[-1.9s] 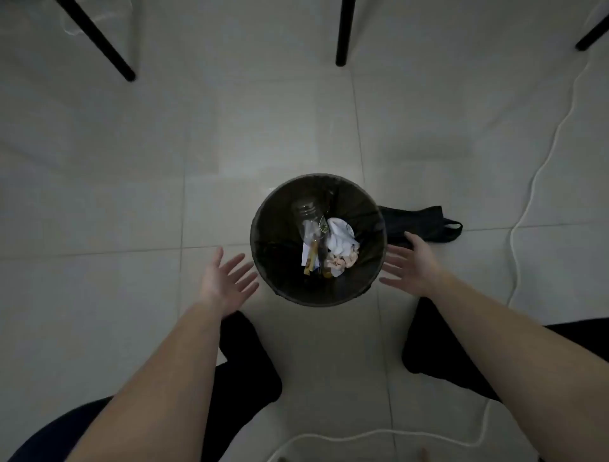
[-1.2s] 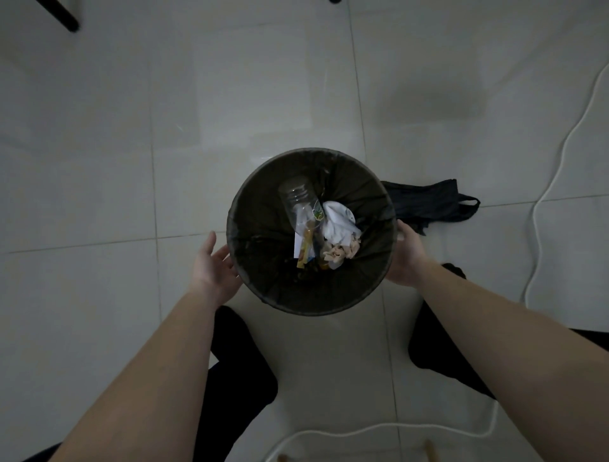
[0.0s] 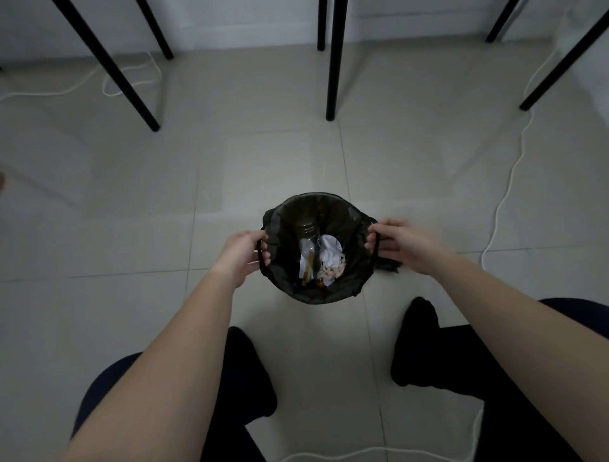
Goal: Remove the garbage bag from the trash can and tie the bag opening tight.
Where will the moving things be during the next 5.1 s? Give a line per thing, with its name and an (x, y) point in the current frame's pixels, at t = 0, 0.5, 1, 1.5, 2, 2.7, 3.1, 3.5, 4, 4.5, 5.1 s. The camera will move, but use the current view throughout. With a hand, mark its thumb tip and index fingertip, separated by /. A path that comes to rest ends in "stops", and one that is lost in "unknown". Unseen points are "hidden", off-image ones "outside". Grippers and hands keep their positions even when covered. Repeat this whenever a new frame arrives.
filled black garbage bag: (318, 249) (314, 245) (320, 227) (327, 208) (328, 229) (327, 223) (326, 234) (333, 225) (334, 221) (333, 236) (334, 241)
left hand: (266, 238)/(267, 241) (261, 210)/(263, 218) (263, 160)/(260, 169) (285, 141)/(290, 124) (269, 136)/(249, 110) (267, 139)/(265, 155) (289, 136)/(295, 175) (280, 136)/(282, 158) (275, 121)/(280, 158) (309, 142)/(327, 140) (324, 174)/(336, 173)
right hand: (371, 228)/(370, 233) (374, 206)/(374, 209) (380, 154)/(381, 164) (374, 149)/(362, 108) (376, 143)/(376, 126) (375, 158)/(371, 164) (364, 152)/(356, 178) (370, 147)/(355, 151) (366, 130)/(365, 149) (351, 158)/(336, 170) (333, 147)/(333, 168)

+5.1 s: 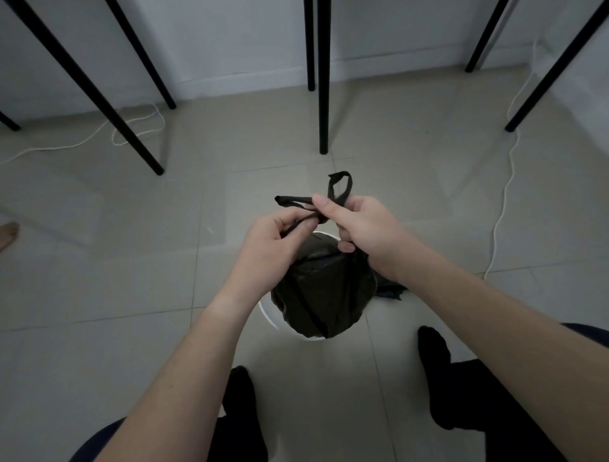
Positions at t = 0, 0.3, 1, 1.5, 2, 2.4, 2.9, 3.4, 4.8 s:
filled black garbage bag: (323, 285) (326, 278) (294, 272) (305, 278) (296, 266) (300, 277) (301, 265) (310, 247) (309, 254)
left hand: (309, 222)/(321, 219) (313, 220)/(311, 240) (280, 198)/(278, 218) (286, 203)/(312, 224) (292, 224)/(300, 209) (277, 218)/(287, 213) (291, 203)/(298, 186) (236, 182)/(256, 193) (285, 250)/(268, 260)
right hand: (315, 198)/(317, 217) (339, 183)/(322, 196) (334, 210)/(319, 202) (329, 205)/(315, 187) (323, 208)/(308, 192) (326, 207)/(310, 195) (325, 207)/(317, 185) (357, 175)/(349, 185) (333, 238)/(339, 238)

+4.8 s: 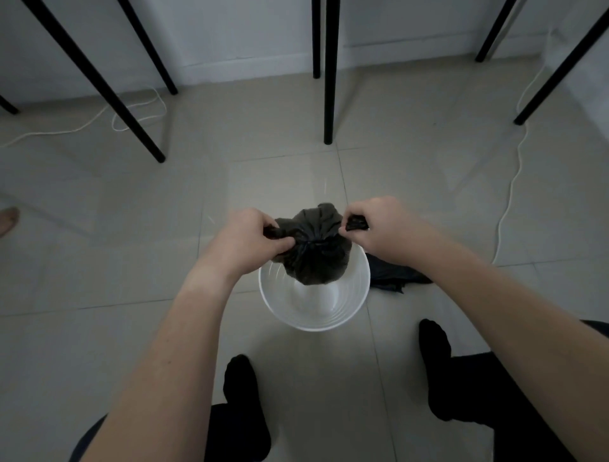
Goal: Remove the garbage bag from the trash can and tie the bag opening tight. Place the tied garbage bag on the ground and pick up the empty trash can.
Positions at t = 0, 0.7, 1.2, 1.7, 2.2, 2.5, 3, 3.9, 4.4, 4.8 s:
filled black garbage bag: (314, 245) (310, 239) (328, 279) (367, 252) (424, 258) (436, 274) (420, 298) stops
white plastic trash can: (314, 283) (314, 283) (314, 283) (312, 279) (313, 274) stops
new black garbage bag: (394, 274) (394, 274) (394, 274) (394, 274) (394, 274) (394, 274) (394, 274) (394, 274) (371, 219) (374, 185)
left hand: (291, 240)/(273, 250) (284, 231)/(279, 238) (307, 225)/(303, 236) (274, 261)/(266, 262) (268, 297)/(270, 291) (269, 297)/(273, 286) (271, 291)/(276, 283) (260, 287)/(264, 281) stops
right hand: (340, 229)/(346, 229) (352, 232)/(366, 236) (329, 249)/(334, 231) (385, 234)/(382, 223) (439, 240)/(439, 233) (453, 261)/(451, 253) (442, 292)/(442, 288) (370, 268)/(375, 282) (373, 272)/(370, 279) (375, 246)/(376, 250)

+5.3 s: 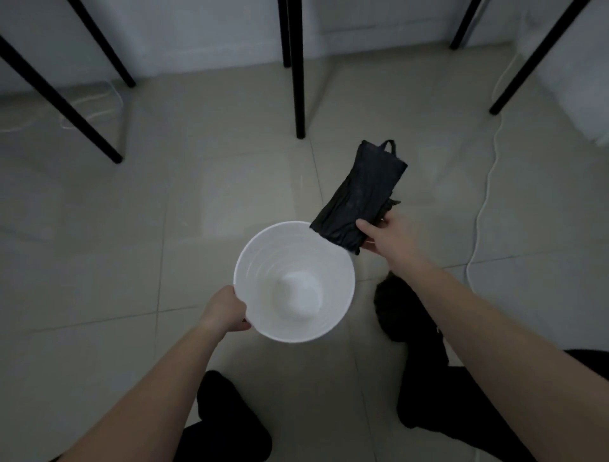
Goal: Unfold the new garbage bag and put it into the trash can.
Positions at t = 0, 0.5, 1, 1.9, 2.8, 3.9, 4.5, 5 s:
new black garbage bag: (361, 197) hidden (165, 205) (193, 209) (134, 184) (196, 178) (207, 233) (200, 222)
left hand: (242, 310)/(245, 302) (233, 237)/(246, 233) (265, 233)/(263, 227) (245, 204)/(246, 202) (264, 231)/(270, 226) (262, 218)/(256, 224) (229, 209)/(223, 216) (181, 214)/(182, 222)
right hand: (358, 222)/(359, 214) (319, 265)/(313, 248) (307, 254)/(292, 234) (291, 215)/(290, 214) (287, 233)/(289, 231) (319, 225)/(319, 231) (285, 229)/(290, 248) (314, 245)/(319, 255)

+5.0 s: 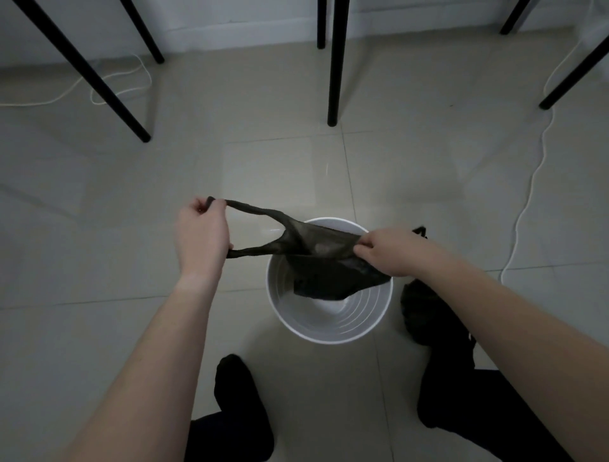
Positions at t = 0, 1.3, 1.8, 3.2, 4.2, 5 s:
new black garbage bag: (326, 259) (333, 254) (339, 285) (334, 242) (318, 230) (321, 257)
left hand: (219, 204)/(220, 212) (273, 236)/(280, 230) (281, 265)/(282, 263) (309, 231)/(304, 222) (258, 215)/(268, 208) (276, 232)/(264, 238)
right hand: (354, 244)/(357, 254) (390, 250)/(375, 238) (392, 318)/(384, 276) (352, 242)/(356, 206) (347, 220)/(346, 199) (355, 225)/(351, 253)

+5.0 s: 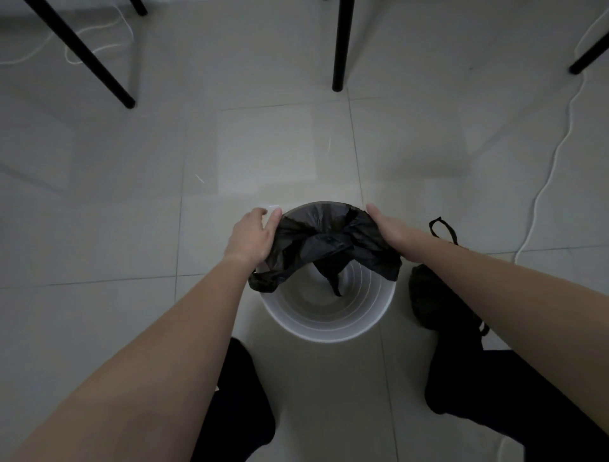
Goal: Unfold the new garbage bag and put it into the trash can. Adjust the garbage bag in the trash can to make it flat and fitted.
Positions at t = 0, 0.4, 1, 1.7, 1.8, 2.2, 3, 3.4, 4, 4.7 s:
white plastic trash can: (327, 274) (327, 274) (327, 274) (327, 274) (327, 274) (327, 274) (327, 274) (332, 282) stops
new black garbage bag: (327, 239) (329, 244) (327, 264) (332, 286) (332, 285) (332, 280) (331, 290) stops
left hand: (278, 211)/(264, 217) (327, 273)/(317, 245) (277, 312)/(285, 308) (273, 383)/(289, 344) (273, 382)/(287, 342) (268, 365)/(280, 327) (251, 279)/(254, 280) (256, 240)/(278, 261) (241, 252)/(263, 269) (270, 243)/(276, 277)
right hand: (366, 204)/(360, 235) (347, 253)/(355, 231) (392, 300)/(387, 301) (405, 369)/(383, 333) (406, 369)/(385, 331) (406, 356)/(379, 319) (415, 272)/(405, 277) (401, 235)/(377, 260) (402, 240)/(387, 265) (391, 229)/(378, 252)

